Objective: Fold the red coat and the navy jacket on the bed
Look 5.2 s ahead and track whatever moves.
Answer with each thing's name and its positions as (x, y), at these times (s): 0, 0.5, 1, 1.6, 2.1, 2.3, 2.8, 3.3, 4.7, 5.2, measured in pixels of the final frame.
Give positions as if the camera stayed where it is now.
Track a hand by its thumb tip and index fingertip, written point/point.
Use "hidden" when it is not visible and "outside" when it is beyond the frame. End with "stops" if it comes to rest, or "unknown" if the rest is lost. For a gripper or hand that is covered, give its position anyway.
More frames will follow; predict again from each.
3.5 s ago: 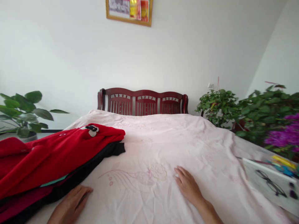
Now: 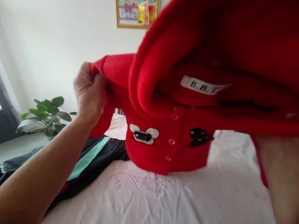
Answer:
red coat: (173, 118) (163, 162) (161, 177) (161, 180) (161, 180) (161, 180) (161, 171) stops
left hand: (103, 72)/(107, 76) (133, 113)/(132, 112) (130, 163)/(127, 159) (134, 170)/(135, 161) (142, 179)/(143, 167) (142, 179)/(143, 167) (141, 179)/(143, 168) (139, 182)/(143, 170) (141, 179)/(143, 168) (141, 178)/(142, 168)

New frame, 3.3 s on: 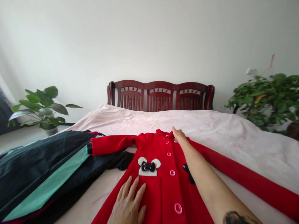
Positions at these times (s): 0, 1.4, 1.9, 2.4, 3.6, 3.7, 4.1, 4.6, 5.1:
red coat: (168, 180) (171, 190) (172, 191) (174, 193) (170, 190) (170, 191) (175, 194) stops
right hand: (172, 127)/(173, 131) (194, 155)/(189, 148) unknown

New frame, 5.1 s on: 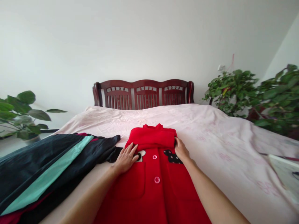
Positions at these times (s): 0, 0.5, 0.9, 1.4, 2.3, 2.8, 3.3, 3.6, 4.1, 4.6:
red coat: (155, 172) (155, 185) (156, 189) (154, 200) (157, 188) (186, 122) (170, 218) (158, 159) (155, 167) (157, 167)
left hand: (137, 155)/(138, 145) (111, 188)/(116, 172) (73, 223)/(86, 202) outside/(106, 196) (128, 201)/(136, 190) (110, 124)/(116, 125) outside/(110, 222) (132, 142)/(131, 148) (132, 149)/(127, 153) (130, 144)/(130, 141)
right hand: (175, 143)/(172, 137) (198, 165)/(194, 160) (237, 213)/(220, 193) (213, 204)/(201, 178) (199, 207)/(183, 192) unknown

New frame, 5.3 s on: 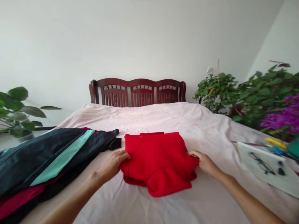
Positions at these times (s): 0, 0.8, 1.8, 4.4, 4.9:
red coat: (158, 161) (158, 158) (160, 163) (200, 131) (197, 141)
left hand: (122, 162)/(130, 164) (158, 183)/(161, 179) (151, 173)/(156, 162) (124, 174)/(129, 165) (125, 174)/(130, 166)
right hand: (194, 161)/(187, 157) (178, 178)/(170, 169) (184, 163)/(180, 159) (218, 130)/(217, 126) unknown

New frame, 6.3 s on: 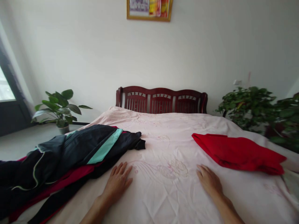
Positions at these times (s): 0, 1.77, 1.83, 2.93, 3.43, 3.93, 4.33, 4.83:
navy jacket with mint stripe: (75, 152) (75, 152) (75, 152) (70, 154) (102, 146) (148, 177) (168, 180) (166, 184)
magenta and black garment: (65, 180) (65, 180) (65, 180) (65, 180) (65, 180) (65, 180) (80, 160) (82, 150)
left hand: (129, 178)/(132, 167) (130, 177)/(132, 166) (129, 177)/(132, 166) (36, 172)/(37, 159) (133, 166)/(137, 153) (170, 213)/(179, 216) (127, 159)/(133, 156) (114, 140)/(118, 138)

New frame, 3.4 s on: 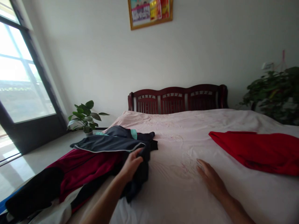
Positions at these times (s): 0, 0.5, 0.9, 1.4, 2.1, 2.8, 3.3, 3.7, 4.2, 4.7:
navy jacket with mint stripe: (119, 147) (165, 175) (185, 179) (181, 179) (183, 183) (189, 189) (193, 184) (195, 181) (177, 155) hidden
magenta and black garment: (82, 169) (82, 169) (104, 156) (105, 149) (108, 147) stops
left hand: (144, 163)/(148, 152) (178, 206)/(190, 212) (141, 159)/(146, 156) (128, 142)/(132, 140) (137, 151)/(136, 145) (153, 171)/(154, 170) (166, 160)/(167, 160) (175, 176)/(183, 182) (149, 132)/(149, 127) unknown
right hand: (199, 167)/(196, 160) (185, 176)/(183, 159) (210, 166)/(209, 157) (212, 169)/(211, 161) (210, 169)/(207, 159) (211, 174)/(209, 164) (213, 198)/(205, 187) (207, 160)/(200, 155) (237, 155)/(218, 150) (209, 168)/(200, 161)

